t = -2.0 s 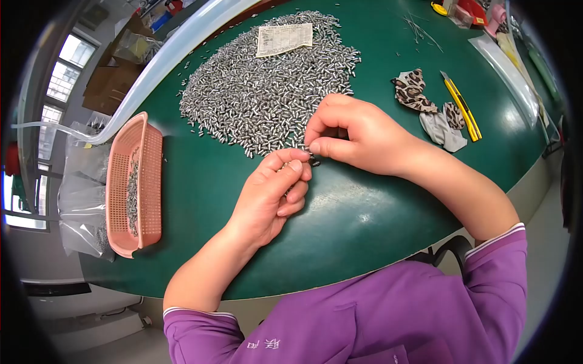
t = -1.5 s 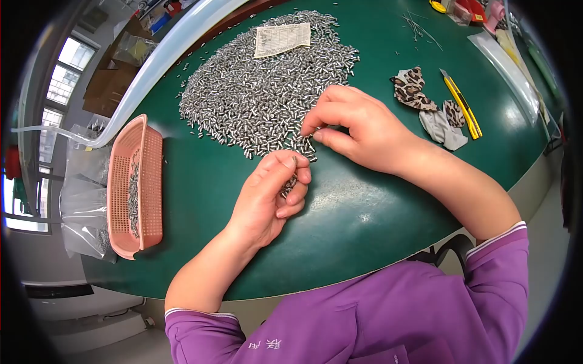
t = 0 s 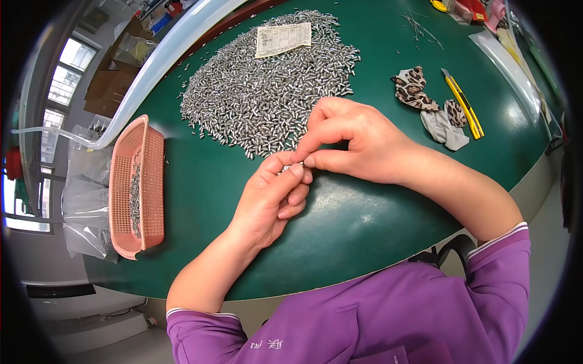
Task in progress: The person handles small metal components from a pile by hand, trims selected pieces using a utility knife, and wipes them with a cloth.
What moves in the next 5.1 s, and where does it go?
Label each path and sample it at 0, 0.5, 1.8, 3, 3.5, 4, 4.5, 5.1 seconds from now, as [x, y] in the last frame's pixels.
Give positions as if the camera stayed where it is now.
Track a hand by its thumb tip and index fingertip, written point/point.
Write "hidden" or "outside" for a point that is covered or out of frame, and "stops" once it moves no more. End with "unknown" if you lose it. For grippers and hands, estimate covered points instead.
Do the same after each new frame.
handful of small metal components: [289, 171] [289, 183] [285, 172] [286, 171] [291, 186] [285, 171] [289, 187] [290, 186]
left hand: [299, 165]/[305, 157] [281, 158]/[299, 161] [299, 164]/[306, 157] [298, 161]/[305, 156] [291, 160]/[304, 161] [296, 165]/[303, 154] [291, 158]/[302, 159] [291, 159]/[302, 158]
right hand: [312, 159]/[303, 152] [329, 148]/[323, 142] [315, 149]/[313, 141] [309, 158]/[307, 150] [322, 151]/[315, 143] [306, 157]/[303, 154] [318, 151]/[312, 143] [325, 140]/[321, 130]

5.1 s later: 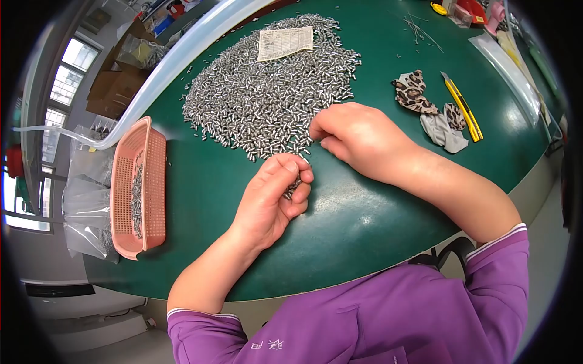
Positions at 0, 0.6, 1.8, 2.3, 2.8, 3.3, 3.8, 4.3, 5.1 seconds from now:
handful of small metal components: [291, 187] [292, 190] [291, 191] [288, 182] [285, 171] [290, 185] [291, 186] [284, 171] [290, 184]
left hand: [292, 161]/[303, 160] [295, 161]/[305, 162] [295, 162]/[303, 160] [277, 156]/[298, 162] [297, 164]/[301, 158] [286, 160]/[299, 164] [288, 159]/[298, 163] [296, 163]/[300, 152] [284, 159]/[300, 161]
right hand: [325, 142]/[322, 133] [316, 138]/[299, 126] [309, 148]/[305, 143] [323, 152]/[317, 145] [308, 155]/[303, 152] [322, 138]/[315, 133] [329, 141]/[328, 136] [306, 155]/[302, 150] [325, 145]/[322, 138]

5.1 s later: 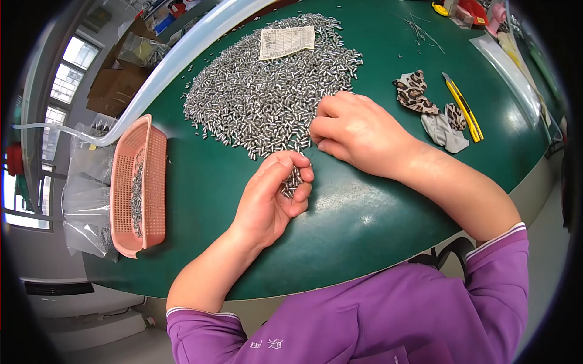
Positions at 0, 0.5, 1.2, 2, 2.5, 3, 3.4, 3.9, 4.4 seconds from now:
right hand: [326, 144]/[323, 137] [312, 158]/[315, 143] [323, 144]/[321, 139] [318, 134]/[312, 128] [329, 139]/[325, 132] [309, 157]/[301, 150] [323, 151]/[309, 144] [310, 154]/[307, 146] [322, 144]/[309, 139]

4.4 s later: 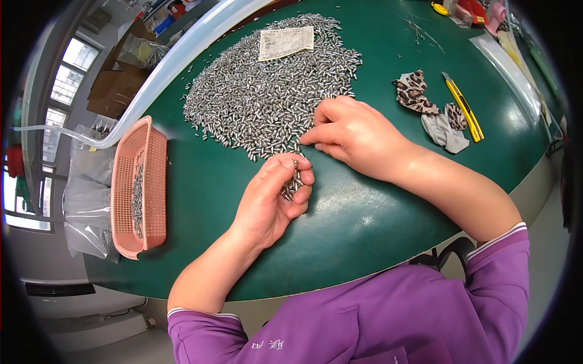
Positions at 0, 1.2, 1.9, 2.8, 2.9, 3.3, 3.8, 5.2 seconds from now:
handful of small metal components: [291, 185] [294, 191] [293, 188] [153, 151] [120, 158] hidden hidden hidden
left hand: [290, 158]/[304, 163] [298, 163]/[304, 162] [294, 163]/[302, 159] [139, 135]/[151, 133] [106, 148]/[113, 141] [89, 163]/[107, 154] [309, 166]/[287, 134] [228, 135]/[298, 93]
right hand: [322, 145]/[309, 140] [310, 158]/[305, 152] [316, 143]/[309, 137] [316, 149]/[309, 146] [316, 149]/[310, 145] [324, 129]/[319, 123] [341, 115]/[333, 99] [419, 109]/[411, 89]

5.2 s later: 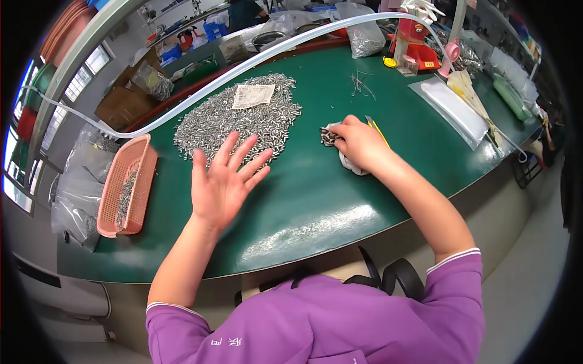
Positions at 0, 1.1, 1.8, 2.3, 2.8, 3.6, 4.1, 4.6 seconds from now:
leopard-print and grey cloth: [341, 146] [370, 144] [300, 105] [337, 101] [258, 216] [350, 74] [386, 118] [364, 114]
left hand: [196, 146]/[239, 131] [304, 100]/[351, 110] [288, 106]/[307, 95] [259, 105]/[312, 93] [204, 123]/[233, 112] [226, 144]/[243, 139] [226, 142]/[235, 137] [235, 153]/[252, 153]
right hand: [337, 145]/[333, 131] [354, 58]/[350, 56] [301, 135]/[303, 93] [336, 90]/[340, 82] [264, 240]/[249, 226] [350, 67]/[347, 56] [393, 114]/[389, 101] [277, 154]/[277, 151]

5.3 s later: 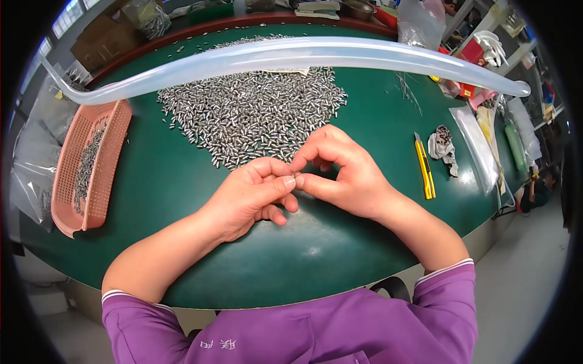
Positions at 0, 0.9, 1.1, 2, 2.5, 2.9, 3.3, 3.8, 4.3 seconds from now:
left hand: [290, 176]/[295, 176] [290, 178]/[299, 175] [294, 179]/[297, 177] [282, 168]/[296, 171] [290, 172]/[298, 176] [290, 171]/[299, 177] [283, 167]/[299, 175] [293, 177]/[296, 176] [289, 171]/[298, 176]
right hand: [302, 178]/[300, 166] [319, 157]/[318, 149] [305, 176]/[302, 166] [322, 161]/[322, 154] [305, 175]/[310, 163] [325, 138]/[325, 130] [335, 144]/[335, 138] [305, 176]/[306, 165] [328, 143]/[328, 136]

